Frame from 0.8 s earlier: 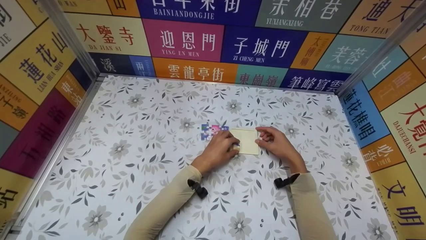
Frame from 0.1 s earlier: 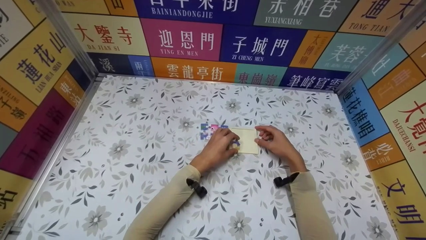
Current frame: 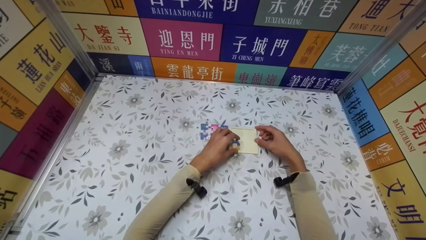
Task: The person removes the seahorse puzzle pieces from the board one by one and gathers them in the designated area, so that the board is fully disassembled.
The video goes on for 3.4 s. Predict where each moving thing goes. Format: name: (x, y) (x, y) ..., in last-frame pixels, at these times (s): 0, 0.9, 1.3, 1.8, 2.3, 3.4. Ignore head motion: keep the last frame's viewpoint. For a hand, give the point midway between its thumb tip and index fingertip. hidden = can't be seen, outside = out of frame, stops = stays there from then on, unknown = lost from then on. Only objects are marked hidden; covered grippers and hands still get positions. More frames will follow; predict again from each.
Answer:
blue and yellow puzzle piece: (236, 143) (230, 140) (219, 137) (205, 137) (204, 143) (203, 145)
left hand: (243, 141) (239, 136) (229, 132) (217, 134) (210, 139) (209, 140)

